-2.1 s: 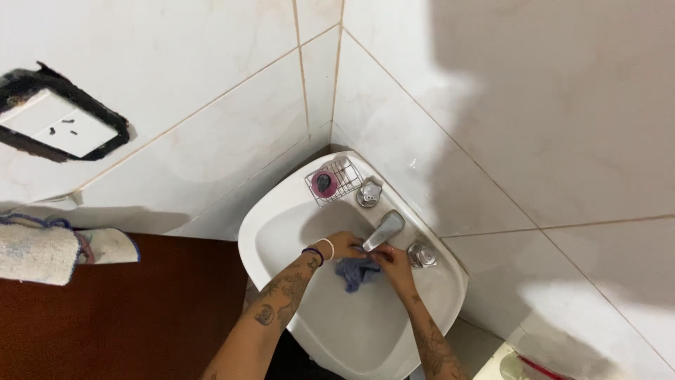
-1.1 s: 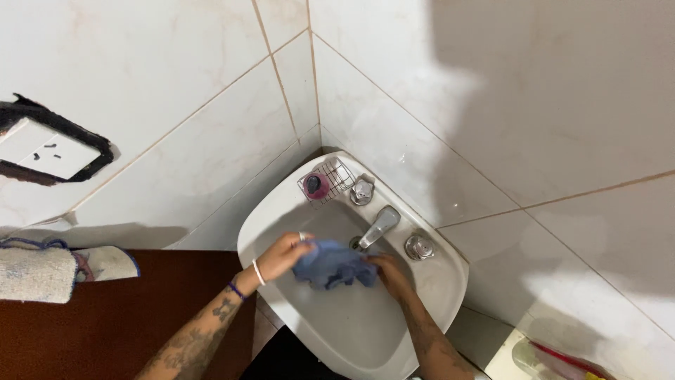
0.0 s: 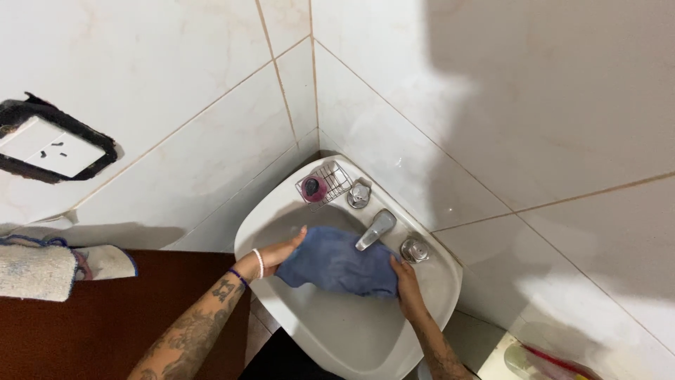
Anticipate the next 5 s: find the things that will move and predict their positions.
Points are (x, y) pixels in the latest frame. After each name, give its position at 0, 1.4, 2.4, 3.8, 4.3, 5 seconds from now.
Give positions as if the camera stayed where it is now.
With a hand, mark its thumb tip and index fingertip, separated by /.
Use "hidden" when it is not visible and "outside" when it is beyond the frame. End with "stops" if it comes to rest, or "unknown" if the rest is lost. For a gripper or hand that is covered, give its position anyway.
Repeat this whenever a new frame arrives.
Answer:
blue cloth: (337, 263) (335, 262) (357, 270) (355, 265) (352, 265) (360, 260)
left hand: (306, 227)/(314, 243) (359, 286)/(359, 274) (367, 272)/(368, 272) (365, 279)/(360, 282) (346, 265)/(348, 264) (347, 236)/(363, 241)
right hand: (390, 255)/(382, 256) (356, 251)/(351, 250) (371, 258)/(370, 254) (352, 236)/(354, 246) (352, 251)/(359, 248) (356, 270)/(372, 267)

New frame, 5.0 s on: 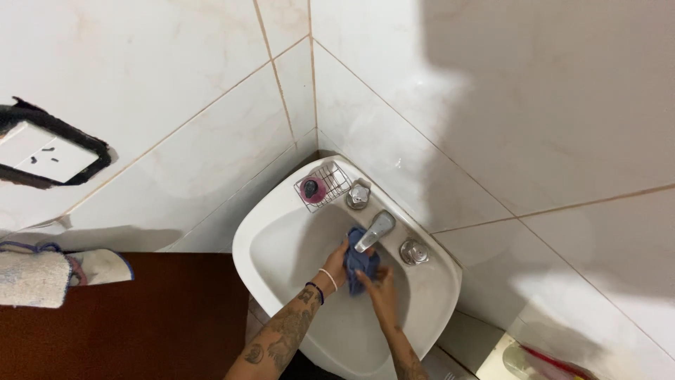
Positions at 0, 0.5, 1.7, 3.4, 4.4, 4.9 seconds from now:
blue cloth: (361, 262) (341, 254) (339, 268) (342, 270) (317, 269) (338, 256)
left hand: (347, 237)/(363, 242) (330, 236)/(331, 242) (313, 288)/(310, 286) (325, 287)/(315, 272) (302, 261)/(306, 271) (318, 258)/(315, 245)
right hand: (357, 271)/(373, 269) (370, 241)/(359, 244) (374, 323)/(369, 302) (455, 345)/(445, 315) (339, 258)/(343, 255) (375, 255)/(370, 268)

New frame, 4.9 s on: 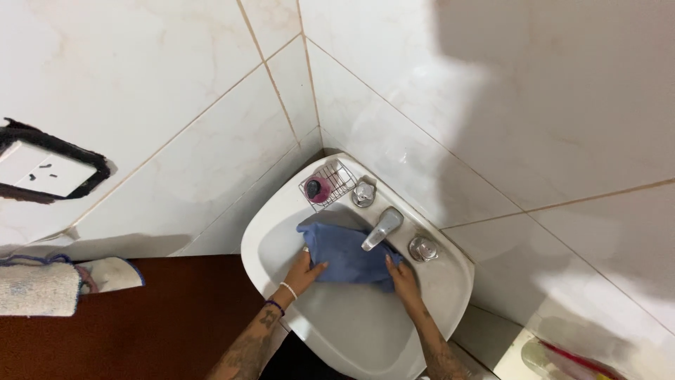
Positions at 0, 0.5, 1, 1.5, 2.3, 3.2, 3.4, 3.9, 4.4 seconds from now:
blue cloth: (348, 256) (375, 264) (357, 262) (354, 260) (380, 270) (366, 266) (353, 256) (359, 258) (369, 263)
left hand: (328, 259)/(325, 247) (352, 245)/(354, 251) (364, 262)/(362, 280) (368, 262)/(378, 264) (340, 235)/(328, 243) (337, 241)/(350, 251) (347, 245)/(356, 246) (355, 289)/(361, 237) (367, 267)/(361, 260)
right hand: (386, 255)/(382, 267) (397, 273)/(413, 291) (371, 254)/(363, 258) (370, 249)/(357, 248) (432, 282)/(425, 282) (396, 260)/(389, 252) (354, 279)/(356, 267) (366, 251)/(363, 246) (359, 264)/(363, 255)

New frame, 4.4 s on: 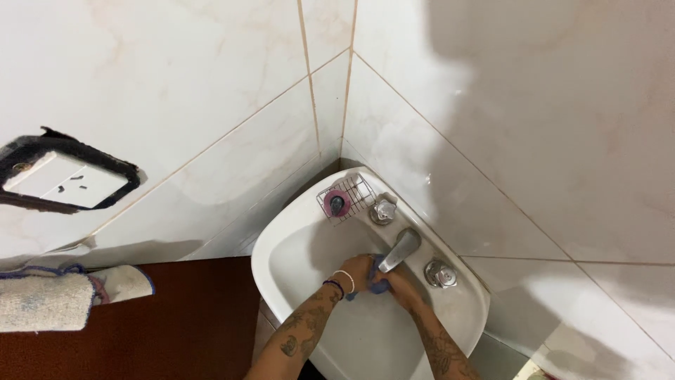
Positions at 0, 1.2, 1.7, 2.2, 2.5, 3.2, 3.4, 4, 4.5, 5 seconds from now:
blue cloth: (378, 278) (373, 297) (380, 297) (390, 300) (393, 304) (381, 283) (382, 284) (370, 270) (375, 278) (367, 288)
left hand: (376, 282)/(370, 274) (385, 315)/(380, 297) (383, 319)/(382, 313) (385, 313)/(384, 312) (390, 316)/(392, 300) (382, 250)/(369, 258) (382, 251)/(378, 253) (359, 248)/(355, 244) (359, 256)/(359, 244) (373, 257)/(364, 268)
right hand: (368, 278)/(371, 269) (362, 282)/(369, 274) (371, 286)/(371, 278) (395, 270)/(388, 272) (400, 274)/(393, 277) (388, 283)/(394, 274) (398, 274)/(394, 276) (380, 274)/(383, 254) (394, 272)/(389, 261) (407, 273)/(400, 269)

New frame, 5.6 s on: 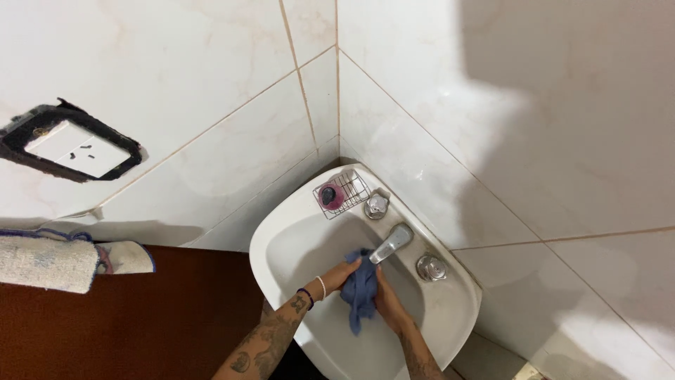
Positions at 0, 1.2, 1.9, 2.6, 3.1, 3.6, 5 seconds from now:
blue cloth: (360, 288) (351, 270) (335, 259) (373, 288) (394, 305) (371, 283) (373, 291)
left hand: (363, 259)/(365, 275) (331, 241)/(346, 250) (309, 242)/(320, 243) (348, 250)/(346, 258) (380, 264)/(381, 263) (355, 268)/(361, 256) (375, 310)/(369, 285)
right hand: (379, 267)/(367, 261) (376, 260)/(365, 261) (374, 236)/(373, 235) (409, 300)/(403, 293) (413, 318)/(415, 343) (384, 290)/(384, 287) (368, 288)/(383, 269)

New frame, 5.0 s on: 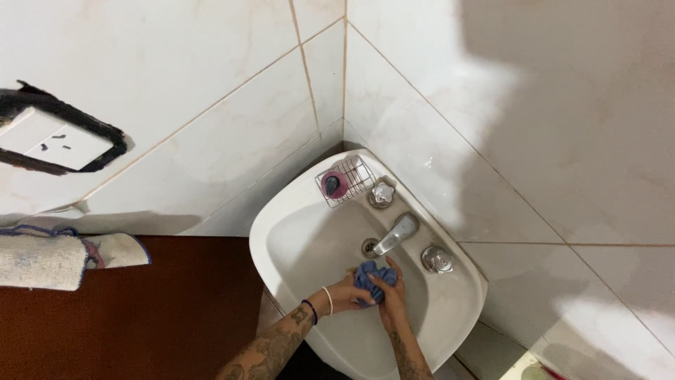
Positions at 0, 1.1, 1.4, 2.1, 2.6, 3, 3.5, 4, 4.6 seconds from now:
blue cloth: (373, 281) (373, 296) (380, 295) (360, 294) (353, 290) (347, 286) (340, 281) (309, 278) (308, 296)
left hand: (375, 300)/(370, 274) (380, 306)/(369, 292) (382, 306)/(371, 298) (360, 283)/(357, 284) (358, 303)/(355, 301) (368, 322)/(353, 308) (336, 306)/(336, 270) (318, 277)/(317, 270) (297, 289)/(316, 288)
right hand: (369, 278)/(384, 258) (376, 264)/(369, 264) (386, 264)/(382, 268) (350, 312)/(356, 303) (360, 282)/(364, 286) (350, 286)/(358, 288) (443, 285)/(420, 266) (429, 272)/(436, 249) (423, 270)/(439, 252)

